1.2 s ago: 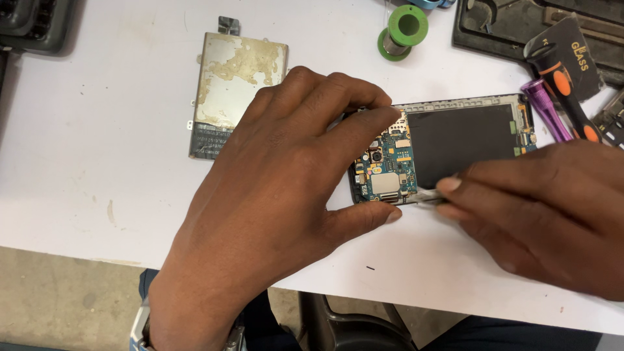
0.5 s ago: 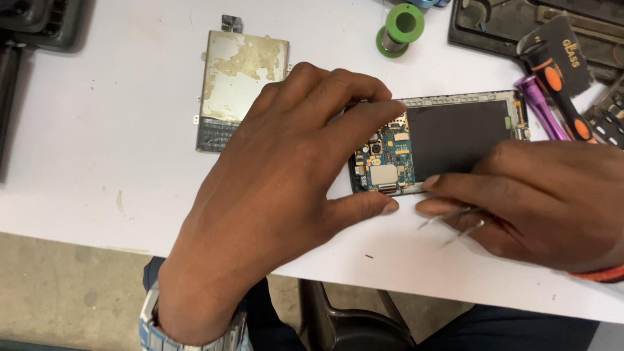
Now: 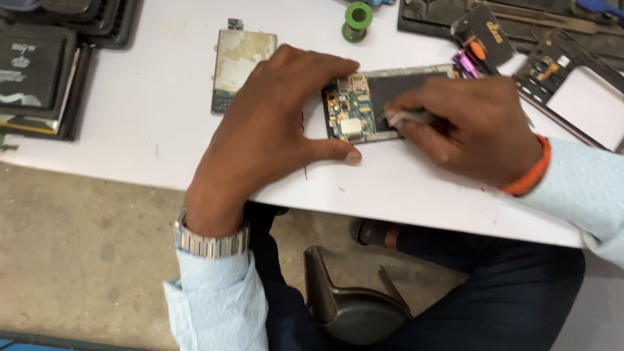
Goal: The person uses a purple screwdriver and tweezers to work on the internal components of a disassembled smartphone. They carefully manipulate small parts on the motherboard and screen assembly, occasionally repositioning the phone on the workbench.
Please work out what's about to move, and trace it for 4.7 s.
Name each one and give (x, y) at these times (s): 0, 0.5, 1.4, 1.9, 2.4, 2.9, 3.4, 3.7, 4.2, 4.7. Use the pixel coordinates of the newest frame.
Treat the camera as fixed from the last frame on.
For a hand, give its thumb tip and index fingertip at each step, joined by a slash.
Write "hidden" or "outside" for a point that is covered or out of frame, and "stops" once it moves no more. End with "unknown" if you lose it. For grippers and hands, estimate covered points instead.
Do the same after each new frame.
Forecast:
disassembled smartphone: (394, 103) (365, 97) (371, 97) (402, 117) (406, 107) (406, 100) (405, 99) (404, 98) (402, 100) (407, 102)
curved metal tweezers: (419, 117) (395, 89) (387, 102) (440, 96) (442, 113) (433, 114) (430, 112) (429, 112) (426, 114) (440, 139)
left hand: (358, 165)/(351, 71) (321, 96)/(306, 48) (328, 132)/(312, 64) (346, 166)/(339, 87) (354, 154)/(339, 96) (347, 151)/(341, 83) (344, 152)/(340, 86) (346, 152)/(341, 83) (351, 155)/(346, 73) (362, 160)/(340, 87)
right hand: (398, 125)/(397, 108) (374, 91)/(380, 81) (369, 121)/(376, 92) (421, 107)/(438, 94) (419, 159)/(426, 95) (409, 156)/(412, 91) (408, 152)/(412, 89) (407, 152)/(412, 88) (408, 154)/(409, 93) (424, 150)/(423, 130)

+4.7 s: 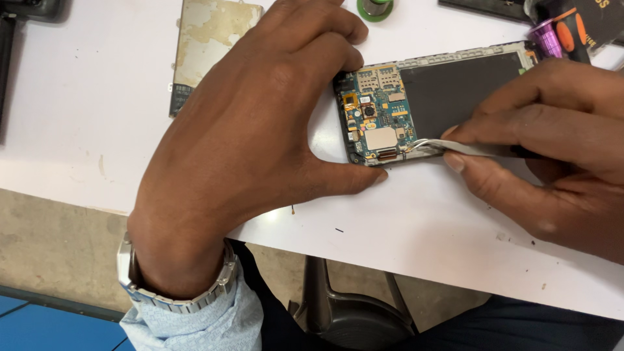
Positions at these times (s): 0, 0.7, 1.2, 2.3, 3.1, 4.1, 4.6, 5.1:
curved metal tweezers: (478, 149) (477, 155) (479, 162) stops
left hand: (372, 174)/(350, 79) (369, 182)/(341, 63) (371, 181)/(342, 63) (373, 182)/(341, 61) (374, 183)/(344, 57) stops
right hand: (454, 162)/(456, 136) (452, 173)/(458, 141) (452, 176)/(450, 142) (450, 169)/(453, 137) (446, 171)/(444, 147) (445, 172)/(445, 154) stops

